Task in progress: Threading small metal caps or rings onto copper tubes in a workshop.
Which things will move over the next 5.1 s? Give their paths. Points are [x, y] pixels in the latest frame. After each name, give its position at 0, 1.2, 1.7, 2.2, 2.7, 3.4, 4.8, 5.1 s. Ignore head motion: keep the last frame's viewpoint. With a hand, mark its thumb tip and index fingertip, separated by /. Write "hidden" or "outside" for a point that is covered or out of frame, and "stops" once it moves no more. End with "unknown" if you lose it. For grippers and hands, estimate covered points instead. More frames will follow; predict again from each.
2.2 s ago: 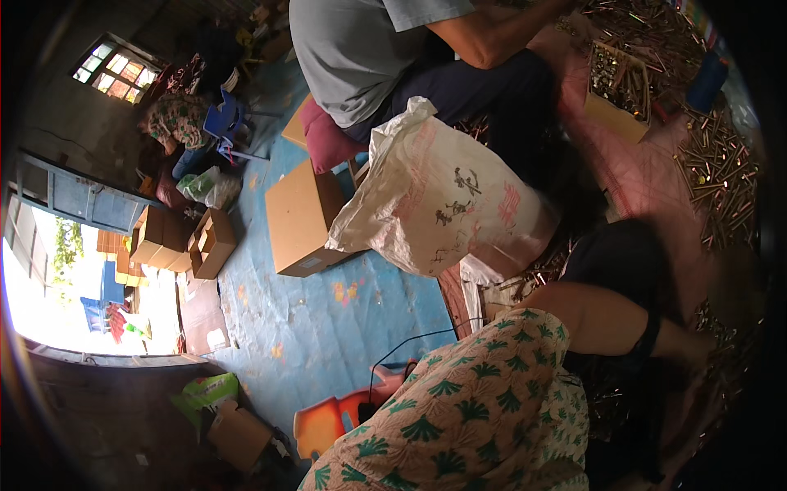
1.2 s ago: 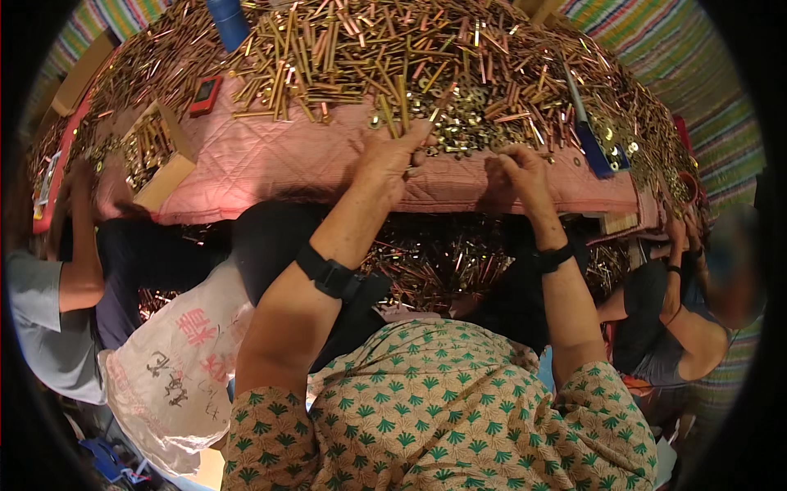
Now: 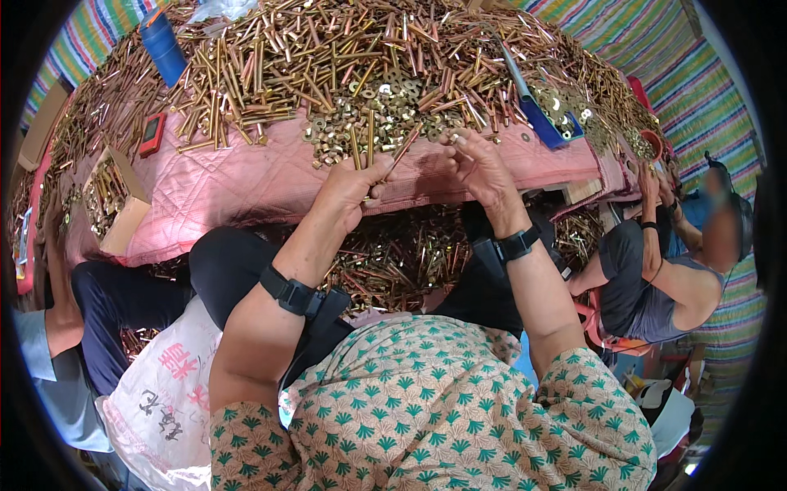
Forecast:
brass bolt with copper sleeve: [405, 146] [438, 169] [442, 177] [409, 178] [406, 173] [433, 189] hidden hidden
brass bolt: [370, 139] [403, 156] [408, 162] hidden hidden [404, 170] [403, 159] [414, 163]
brass bolt: [355, 147] [384, 161] [390, 166] hidden hidden [387, 174] [379, 166] [385, 169]
left hand: [390, 159]/[389, 164] [416, 183]/[412, 182] [419, 187]/[415, 189] [385, 183]/[384, 177] [386, 178]/[382, 179] [414, 195]/[411, 203] [401, 178]/[406, 180] [407, 190]/[413, 183]
right hand: [462, 139]/[455, 133] [465, 155]/[458, 143] [464, 159]/[458, 150] [450, 157]/[447, 154] [436, 154]/[438, 154] [455, 173]/[451, 171] [431, 144]/[435, 131] [434, 147]/[427, 140]

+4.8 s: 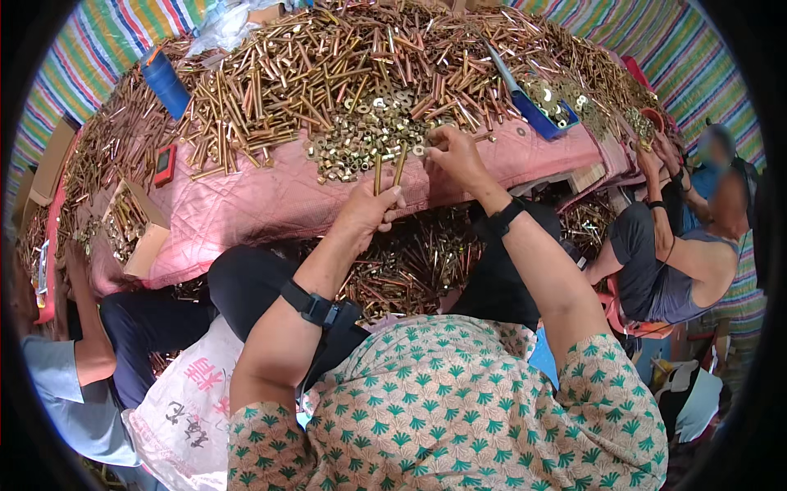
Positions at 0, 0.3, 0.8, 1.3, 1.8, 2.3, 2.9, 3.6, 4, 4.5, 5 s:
brass bolt: [400, 167] [411, 170] [418, 173] [418, 164] [419, 168] [425, 178] [428, 185] [422, 181] [379, 151] [387, 153] [419, 168]
brass bolt: [378, 176] [384, 178] [385, 181] [379, 176] [378, 175] [382, 178] [388, 184] [379, 169] [345, 165] [350, 169] [375, 178]
copper sleeve tube: hidden hidden [473, 139] [471, 141] [448, 145] [454, 159] [459, 153] [432, 171] [379, 151] [385, 154] [420, 168]
left hand: [400, 185]/[405, 186] [407, 196]/[412, 189] [412, 201]/[416, 196] [408, 191]/[407, 190] [406, 191]/[404, 190] [406, 198]/[403, 197] [412, 205]/[414, 202] [407, 178]/[415, 176] [375, 168]/[378, 166] [379, 171]/[380, 169] [402, 189]/[403, 189]
right hand: [427, 150]/[430, 136] [428, 152]/[421, 146] [421, 182]/[419, 183] [480, 145]/[474, 137] [465, 148]/[458, 138] [469, 157]/[462, 148] [465, 141]/[464, 142] [431, 168]/[430, 167] [420, 156]/[420, 153] [410, 152]/[412, 140] [435, 149]/[428, 139]

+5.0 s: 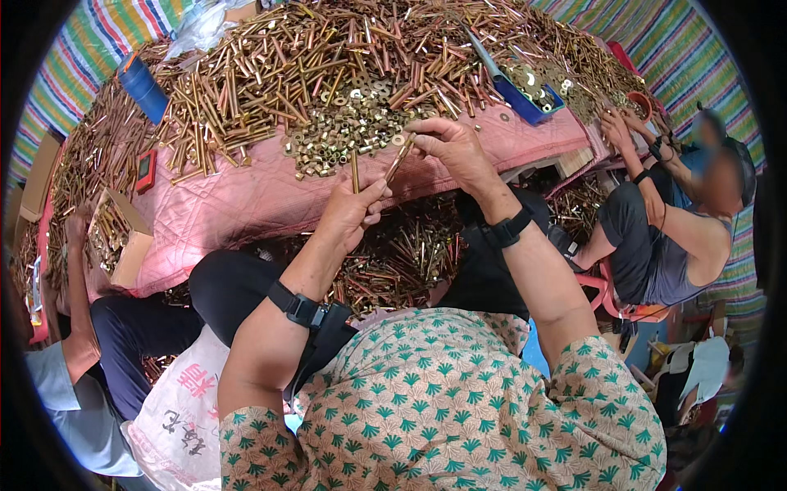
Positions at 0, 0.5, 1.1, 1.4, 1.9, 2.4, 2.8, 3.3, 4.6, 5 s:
brass bolt: [400, 158] [406, 169] [411, 176] [414, 190] hidden hidden hidden hidden hidden hidden
brass bolt: [355, 171] [363, 173] [368, 176] [373, 186] [366, 185] [378, 179] [390, 173] [398, 168] [409, 181] [410, 177]
copper sleeve tube: [400, 158] [406, 169] [411, 176] [414, 190] hidden hidden hidden hidden hidden hidden
copper sleeve tube: hidden hidden hidden hidden [417, 103] [411, 130] [418, 128] [423, 127] [430, 166] [426, 159]
left hand: [383, 181]/[385, 181] [391, 186]/[393, 185] [395, 191]/[395, 190] [399, 204]/[399, 204] [369, 174]/[383, 182] [387, 186]/[392, 184] [392, 185]/[400, 190] [395, 183]/[406, 188] [396, 198]/[400, 193] [398, 186]/[405, 182]
right hand: [416, 138]/[408, 128] [421, 145]/[419, 143] [432, 152]/[431, 150] [436, 165]/[441, 167] [434, 102]/[426, 96] [400, 139]/[414, 133] [406, 144]/[415, 145] [408, 147]/[412, 142] [447, 164]/[436, 154] [431, 152]/[434, 149]

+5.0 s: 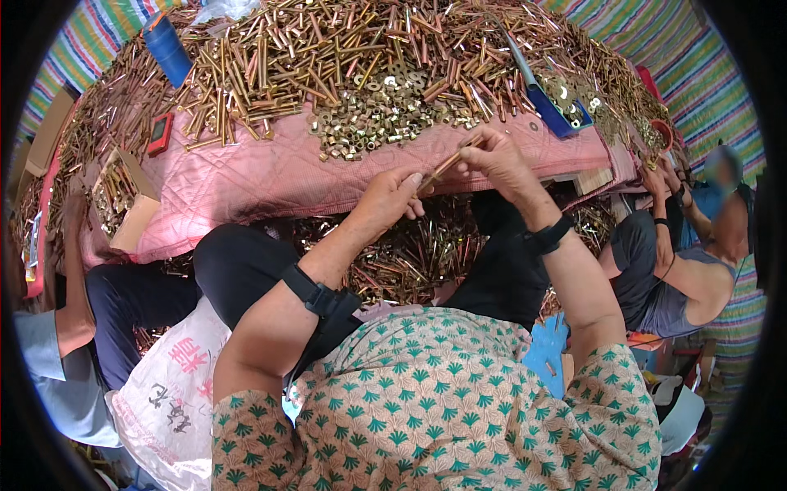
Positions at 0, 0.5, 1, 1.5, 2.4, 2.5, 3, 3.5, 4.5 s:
brass bolt: [438, 173] [387, 132] [397, 136] [419, 149] [426, 153] [426, 153] [430, 154] [434, 160] [435, 165]
copper sleeve tube: [456, 157] [387, 132] [397, 136] [419, 149] [426, 153] [426, 153] [430, 154] [434, 160] [435, 165]
small metal nut: hidden hidden hidden [437, 124] [442, 128] [443, 128] [448, 130] [451, 139] [450, 144]
left hand: [425, 180]/[431, 177] [385, 150]/[393, 150] [390, 154]/[397, 156] [406, 169]/[410, 165] [412, 172]/[418, 171] [413, 171]/[417, 170] [415, 172]/[420, 169] [418, 178]/[422, 176] [421, 181]/[425, 184]
right hand: [463, 151]/[466, 148] [415, 144]/[409, 136] [419, 149]/[414, 140] [442, 125]/[435, 116] [448, 132]/[440, 122] [448, 131]/[441, 120] [451, 133]/[445, 124] [453, 138]/[447, 131] [451, 140]/[448, 139]

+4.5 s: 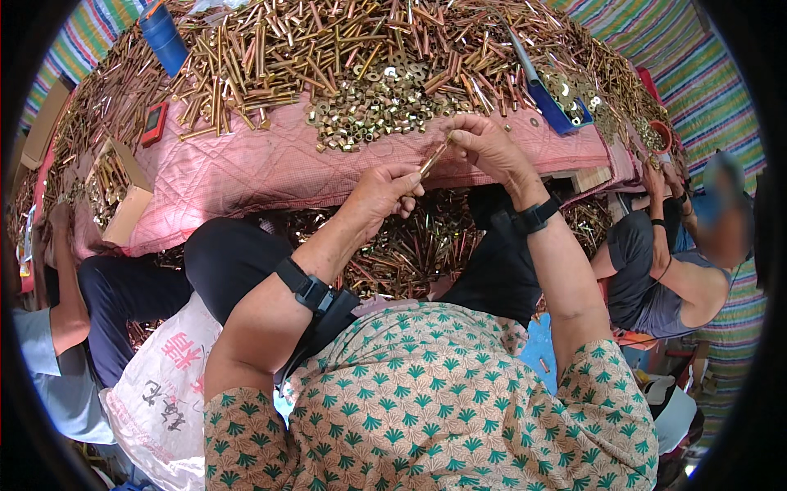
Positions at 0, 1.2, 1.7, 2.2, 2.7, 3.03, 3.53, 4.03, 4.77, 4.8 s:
small metal nut: [450, 137] [443, 141] [444, 139] [440, 140] [437, 141] [434, 141] [443, 142] [438, 141] hidden hidden
right hand: [452, 133]/[448, 133] [443, 133]/[444, 140] [449, 134]/[442, 133] [443, 138]/[436, 133] [439, 130]/[443, 136] [435, 132]/[436, 136] [445, 129]/[447, 137] [444, 137]/[440, 137] [426, 104]/[423, 98] [417, 98]/[414, 91]

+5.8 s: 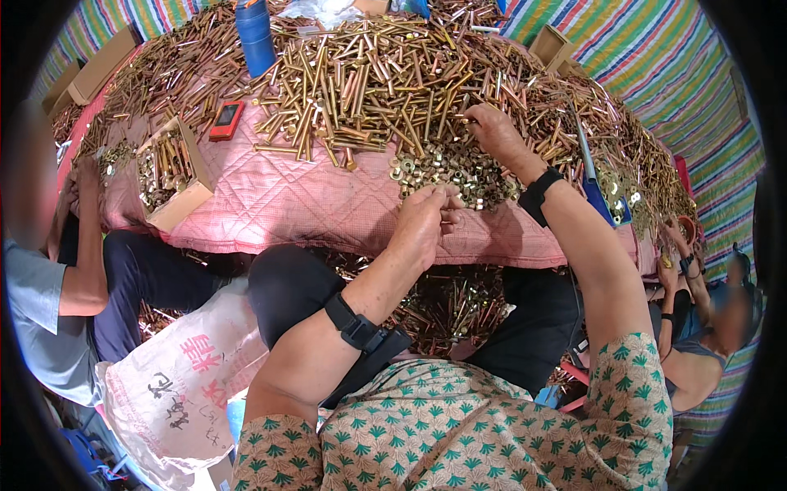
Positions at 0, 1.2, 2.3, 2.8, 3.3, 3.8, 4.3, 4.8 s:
bunch of brass bolts: hidden [390, 176] [380, 177] [385, 181] [403, 175] [413, 194] [442, 206] [441, 205]
left hand: [442, 189]/[456, 194] [412, 183]/[417, 179] [401, 177]/[402, 179] [408, 179]/[410, 184] [424, 170]/[429, 172] [440, 200]/[438, 199] [466, 223]/[463, 224] [464, 225]/[460, 224]
right hand: [470, 122]/[467, 116] [432, 145]/[434, 132] [426, 133]/[426, 123] [413, 131]/[422, 129] [427, 165]/[430, 169] [452, 185]/[454, 194] [499, 200]/[498, 201] [535, 185]/[544, 185]

